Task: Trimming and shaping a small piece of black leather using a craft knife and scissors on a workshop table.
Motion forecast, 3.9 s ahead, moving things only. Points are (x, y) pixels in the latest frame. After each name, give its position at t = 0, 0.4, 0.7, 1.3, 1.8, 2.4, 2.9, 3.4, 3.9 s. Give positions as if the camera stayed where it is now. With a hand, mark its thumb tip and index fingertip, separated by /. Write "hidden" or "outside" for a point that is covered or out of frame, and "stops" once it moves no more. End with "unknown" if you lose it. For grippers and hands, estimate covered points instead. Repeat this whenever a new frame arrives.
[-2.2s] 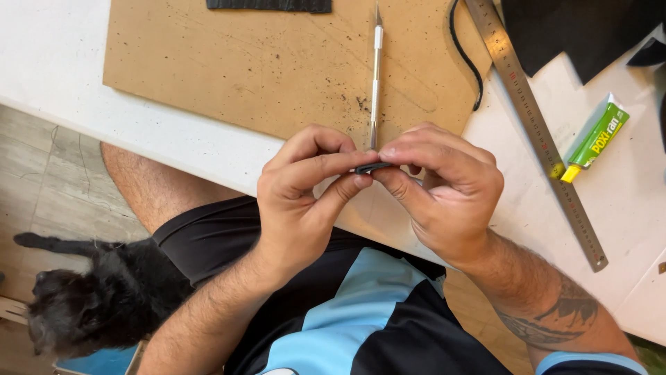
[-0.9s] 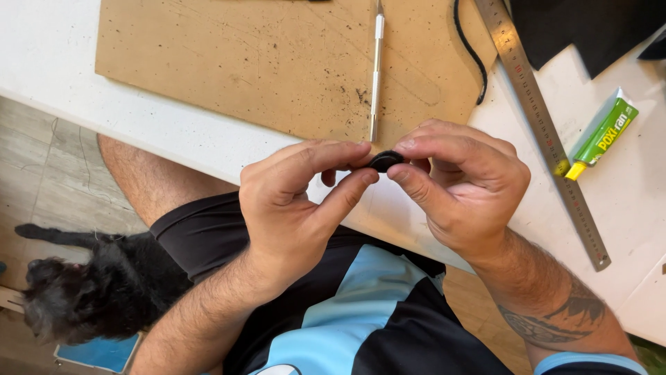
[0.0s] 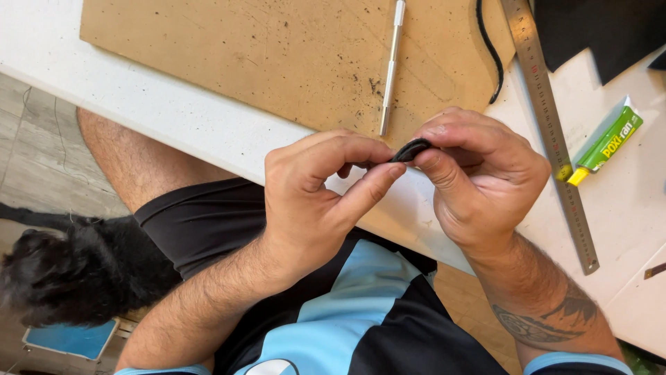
small black leather piece: (411, 150) (413, 150) (412, 151) (414, 146) (410, 140) (410, 156) (471, 210) (564, 266) (506, 201)
left hand: (400, 162)/(390, 162) (403, 168)/(397, 160) (403, 165)/(396, 162) (402, 152)/(392, 165) (400, 148)/(395, 160) (417, 161)/(398, 171) (476, 212)/(449, 218) (553, 266)/(551, 241) (506, 205)/(497, 212)
right hand: (416, 153)/(427, 137) (418, 151)/(432, 133) (417, 152)/(429, 135) (421, 144)/(433, 131) (411, 153)/(417, 145) (412, 163)/(421, 159) (515, 274)/(498, 248) (595, 285)/(581, 277) outside

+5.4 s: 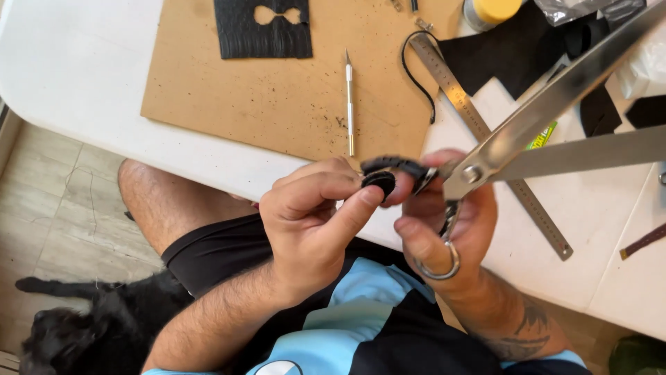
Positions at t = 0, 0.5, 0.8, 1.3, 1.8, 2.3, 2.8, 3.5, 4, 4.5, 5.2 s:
small black leather piece: (379, 183) (390, 188) (389, 187) (369, 176) (363, 178) (359, 182) (362, 182) (359, 192) (358, 202) (361, 205) (353, 211)
large metal scissors: (471, 174) (466, 147) (461, 144) (447, 151) (371, 205) (370, 214) (374, 220) (380, 228) (384, 236) (387, 230) (388, 238)
left hand: (380, 190)/(366, 206) (389, 196)/(386, 194) (388, 192)/(390, 183) (374, 184)/(359, 202) (365, 185)/(347, 201) (363, 185)/(350, 203) (364, 187)/(349, 205) (362, 193)/(339, 213) (361, 208)/(332, 226) (363, 211)/(339, 225) (352, 217)/(338, 228)
right hand: (396, 224)/(422, 167) (397, 198)/(427, 146) (398, 196)/(425, 145) (386, 201)/(406, 148) (342, 243)/(353, 230) (338, 236)/(360, 239) (361, 240)/(369, 243) (375, 246)/(372, 231) (382, 253)/(377, 237) (388, 246)/(390, 239) (390, 253)/(386, 241)

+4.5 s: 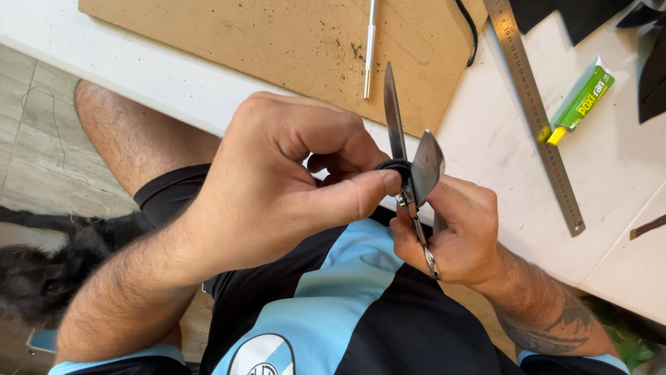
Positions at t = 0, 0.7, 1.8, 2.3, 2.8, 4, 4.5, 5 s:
small black leather piece: (394, 169) (381, 175) (400, 138) (394, 142) (388, 156) (377, 148) (370, 147) (375, 141)
large metal scissors: (409, 198) (409, 207) (400, 190) (400, 187) (403, 201) (396, 192) (389, 188) (465, 155)
left hand: (396, 177)/(362, 193) (379, 183)/(360, 196) (400, 143)/(390, 156) (396, 145)/(383, 159) (387, 164)/(366, 178) (378, 157)/(374, 148) (378, 150)/(356, 155) (379, 148)/(365, 153)
right hand: (404, 215)/(408, 208) (404, 222)/(402, 209) (383, 207)/(394, 212) (391, 207)/(396, 208) (397, 218)/(394, 202) (386, 212)/(381, 197) (379, 207)/(385, 203) (399, 201)/(419, 147)

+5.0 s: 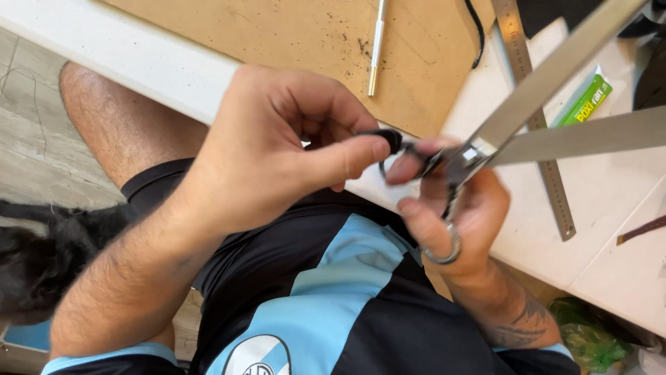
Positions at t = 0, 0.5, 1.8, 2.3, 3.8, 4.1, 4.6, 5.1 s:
small black leather piece: (383, 139) (404, 160) (405, 137) (406, 136) (333, 61) (366, 103) (381, 128) (383, 135)
large metal scissors: (470, 156) (518, 106) (540, 93) (543, 80) (358, 217) (365, 184) (382, 169) (383, 177)
left hand: (387, 146)/(373, 151) (409, 175)/(404, 152) (405, 144)/(399, 142) (389, 142)/(401, 130) (324, 73)/(313, 99) (359, 113)/(347, 137) (377, 133)/(358, 153) (376, 136)/(358, 154)
right hand: (402, 202)/(424, 147) (420, 157)/(451, 105) (426, 145)/(468, 88) (430, 138)/(469, 76) (350, 254)/(339, 211) (347, 214)/(349, 191) (356, 202)/(368, 195) (367, 200)/(378, 198)

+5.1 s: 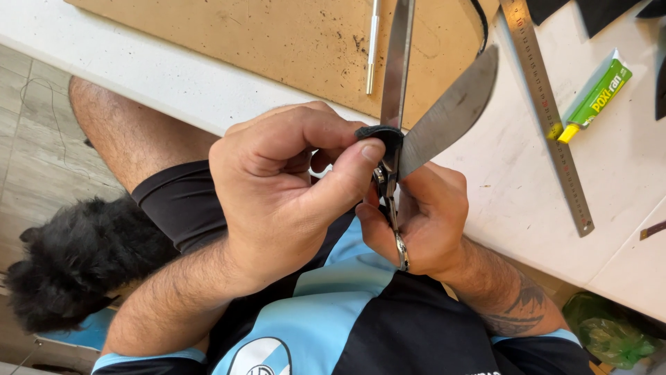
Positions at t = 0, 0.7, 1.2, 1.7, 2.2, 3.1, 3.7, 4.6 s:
small black leather piece: (381, 138) (380, 146) (380, 153) (377, 169) (398, 178) (393, 162) (379, 167) (374, 173)
large metal scissors: (386, 177) (399, 188) (400, 190) (420, 192) (489, 138) (456, 161) (384, 208) (394, 211)
left hand: (374, 139)/(355, 158) (369, 149)/(356, 169) (373, 158)/(357, 171) (366, 172)/(348, 184) (387, 184)/(378, 191) (400, 173)/(384, 183) (387, 171)/(371, 176) (378, 176)/(359, 192)
right hand: (370, 201)/(381, 200) (389, 208)/(384, 185) (394, 209)/(387, 187) (405, 205)/(404, 189) (403, 189)/(422, 140) (394, 210)/(407, 155) (375, 233)/(382, 228) (385, 227)/(399, 226)

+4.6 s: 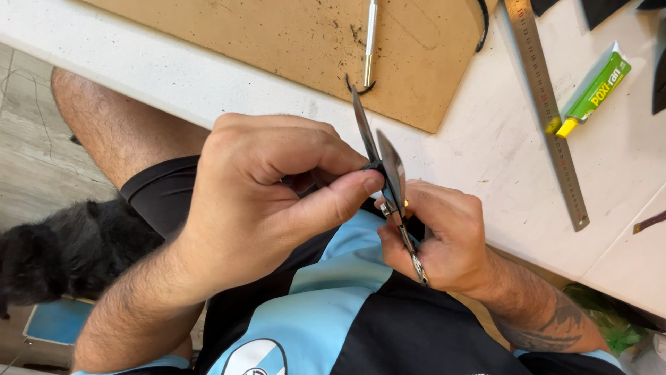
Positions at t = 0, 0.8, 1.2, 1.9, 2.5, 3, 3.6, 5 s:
small black leather piece: (375, 169) (385, 171) (389, 169) (389, 166) (333, 119) (423, 149) (438, 145) (583, 93)
large metal scissors: (392, 207) (395, 203) (394, 200) (400, 194) (491, 112) (485, 104) stops
left hand: (379, 172)/(359, 189) (389, 177)/(367, 196) (392, 177)/(372, 197) (392, 171)/(379, 190) (339, 121)/(328, 130) (423, 151)/(407, 135) (440, 155)/(445, 121) outside
right hand: (383, 223)/(397, 223) (394, 220)/(400, 224) (384, 219)/(394, 220) (390, 222)/(394, 205) (477, 166)/(517, 108) (458, 181)/(467, 145) (439, 153)/(451, 137) (580, 93)/(576, 90)

